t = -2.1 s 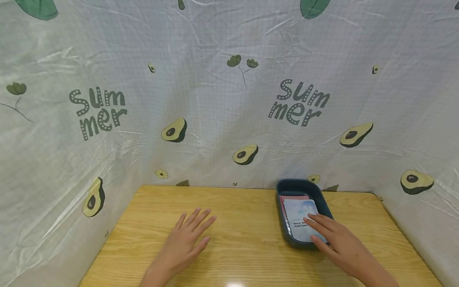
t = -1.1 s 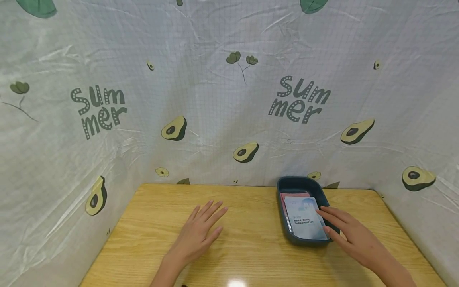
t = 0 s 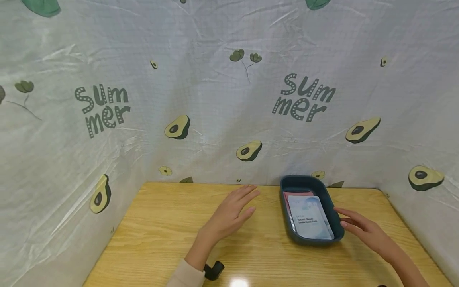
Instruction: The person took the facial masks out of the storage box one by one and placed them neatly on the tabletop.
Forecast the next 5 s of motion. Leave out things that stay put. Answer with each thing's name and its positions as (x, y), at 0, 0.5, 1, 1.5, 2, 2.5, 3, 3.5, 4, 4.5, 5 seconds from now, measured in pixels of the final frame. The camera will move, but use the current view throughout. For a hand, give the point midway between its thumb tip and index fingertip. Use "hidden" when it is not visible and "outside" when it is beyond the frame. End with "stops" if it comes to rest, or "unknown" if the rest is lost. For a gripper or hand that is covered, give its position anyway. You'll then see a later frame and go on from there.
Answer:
small light blue facial mask packet: (309, 217) (309, 217) (309, 217) (309, 217) (309, 217) (309, 217) (311, 219) (314, 220) (309, 215) (295, 198) (286, 194)
left hand: (255, 200) (272, 190) (287, 182) (304, 181) (313, 192) (316, 202) (316, 210) (315, 213) (307, 202) (290, 187) (279, 182)

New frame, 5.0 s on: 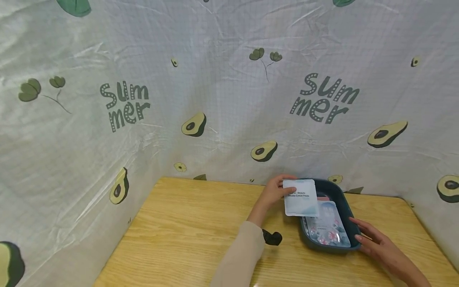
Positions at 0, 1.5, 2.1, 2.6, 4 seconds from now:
small light blue facial mask packet: (301, 198) (248, 190) (220, 196) (194, 200) (185, 194)
left hand: (294, 185) (238, 180) (212, 184) (189, 188) (181, 186)

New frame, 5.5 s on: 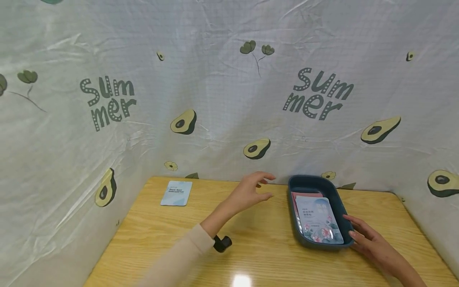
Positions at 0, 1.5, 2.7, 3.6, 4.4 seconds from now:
blue facial mask packet with pink flowers: (318, 220) (318, 220) (321, 222) (326, 220) (302, 198)
left hand: (271, 187) (320, 201) (318, 210) (322, 199) (293, 183)

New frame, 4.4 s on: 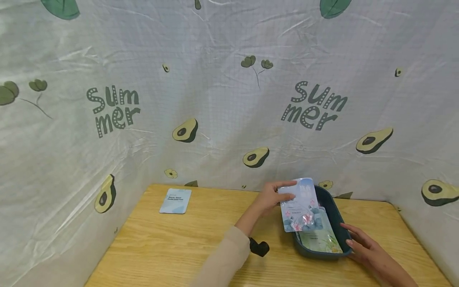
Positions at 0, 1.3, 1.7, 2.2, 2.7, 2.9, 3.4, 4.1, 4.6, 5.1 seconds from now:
blue facial mask packet with pink flowers: (300, 205) (219, 199) (209, 205) (202, 204) stops
left hand: (292, 190) (217, 185) (207, 191) (203, 191) (202, 193) (201, 193) (200, 191) (223, 187) (256, 183) (286, 182)

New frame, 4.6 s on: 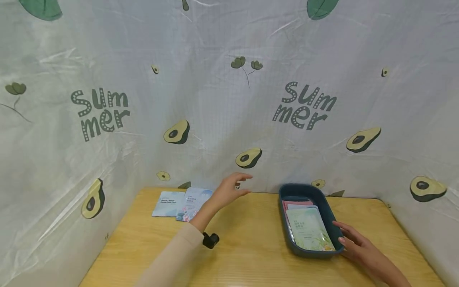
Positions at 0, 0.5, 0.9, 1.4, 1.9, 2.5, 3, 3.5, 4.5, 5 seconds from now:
green facial mask packet: (309, 229) (309, 229) (309, 229) (309, 229) (309, 229) (308, 228) (310, 227) (312, 213) (246, 204) (226, 208)
left hand: (249, 184) (278, 182) (291, 176) (300, 188) (312, 201) (309, 209) (310, 213) (306, 195) (244, 187) (227, 193)

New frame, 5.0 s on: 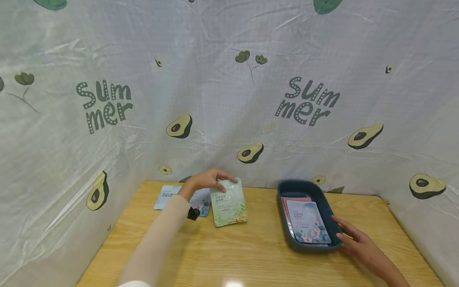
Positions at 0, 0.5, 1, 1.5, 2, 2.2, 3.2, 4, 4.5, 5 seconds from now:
left hand: (229, 188) (230, 192) (228, 190) (229, 194) (227, 204) (234, 201) (290, 190) (310, 192) (317, 196) (323, 199)

